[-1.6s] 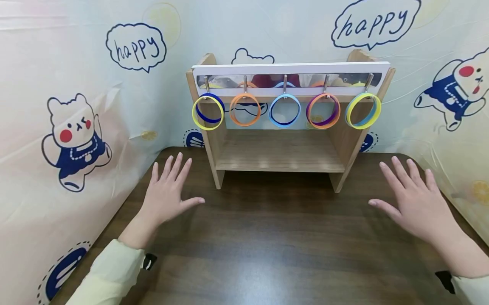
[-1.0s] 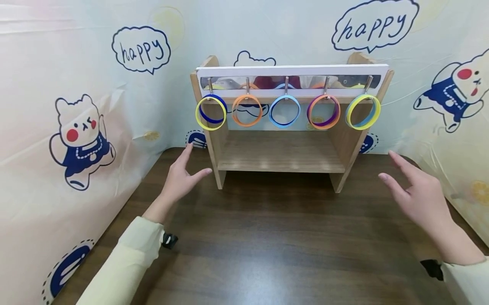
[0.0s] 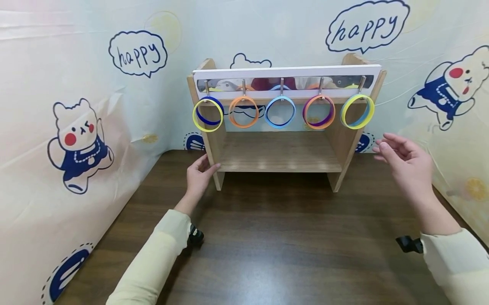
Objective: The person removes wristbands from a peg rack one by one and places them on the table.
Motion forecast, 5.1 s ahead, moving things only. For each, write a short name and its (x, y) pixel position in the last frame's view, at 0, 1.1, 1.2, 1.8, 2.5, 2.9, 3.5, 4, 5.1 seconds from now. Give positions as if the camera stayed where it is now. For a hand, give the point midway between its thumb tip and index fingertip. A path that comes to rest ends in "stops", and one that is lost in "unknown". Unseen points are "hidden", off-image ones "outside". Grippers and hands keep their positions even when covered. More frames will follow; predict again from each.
yellow wristband: (358, 112) (358, 112) (358, 112) (357, 113) (360, 112) (362, 109) (364, 105) (344, 122) (287, 171)
right hand: (375, 140) (362, 122) (362, 121) (360, 119) (362, 117) (368, 112) (372, 106) (355, 116) (292, 166)

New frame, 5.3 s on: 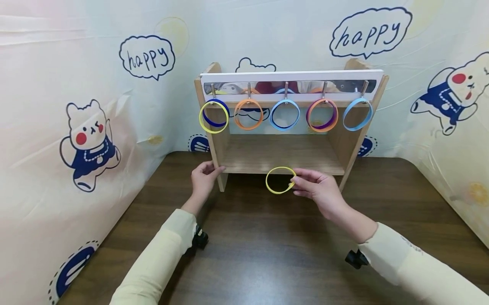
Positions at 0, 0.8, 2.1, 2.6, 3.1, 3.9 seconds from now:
yellow wristband: (280, 180) (248, 198) (237, 209) stops
right hand: (285, 175) (252, 193) (237, 203) stops

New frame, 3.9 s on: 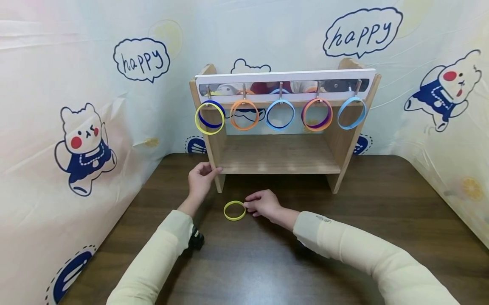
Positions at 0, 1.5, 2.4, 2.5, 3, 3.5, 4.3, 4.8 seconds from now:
right hand: (238, 203) (264, 181) (310, 150) (317, 147) (343, 134) (351, 123) stops

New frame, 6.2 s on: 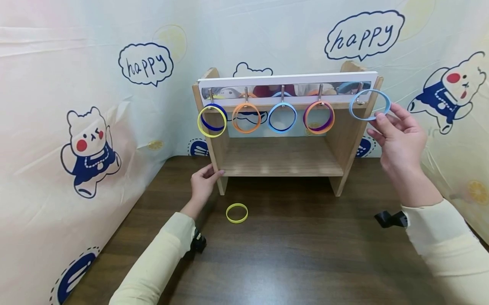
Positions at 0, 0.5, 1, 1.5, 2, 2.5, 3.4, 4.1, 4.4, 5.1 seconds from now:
light blue wristband: (370, 105) (363, 112) (334, 138) (309, 159) (290, 178) (277, 190) (263, 209) (261, 212) stops
right hand: (378, 108) (371, 112) (342, 137) (315, 156) (294, 175) (281, 188) (266, 207) (264, 210) stops

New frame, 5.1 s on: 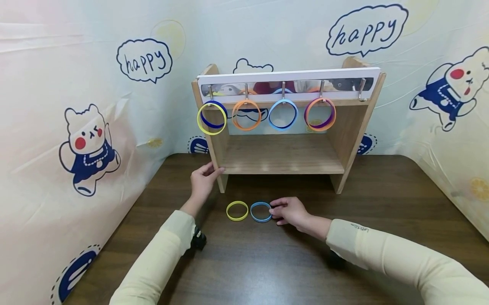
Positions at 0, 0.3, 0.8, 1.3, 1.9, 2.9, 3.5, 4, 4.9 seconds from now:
right hand: (263, 209) (264, 208) (272, 197) (287, 172) (318, 139) (323, 119) (322, 119) (326, 115) (322, 121)

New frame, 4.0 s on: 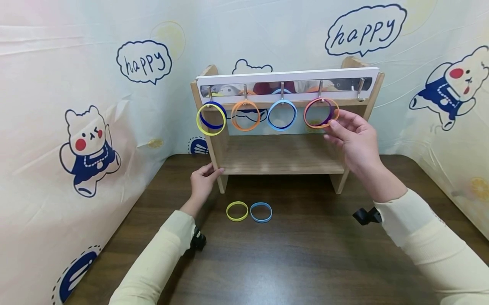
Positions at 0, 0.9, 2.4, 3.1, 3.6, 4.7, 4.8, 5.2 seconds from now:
orange wristband: (322, 114) (315, 121) (288, 189) (286, 202) (286, 207) (286, 210) stops
right hand: (324, 115) (321, 121) (293, 184) (291, 198) (290, 204) (288, 207) stops

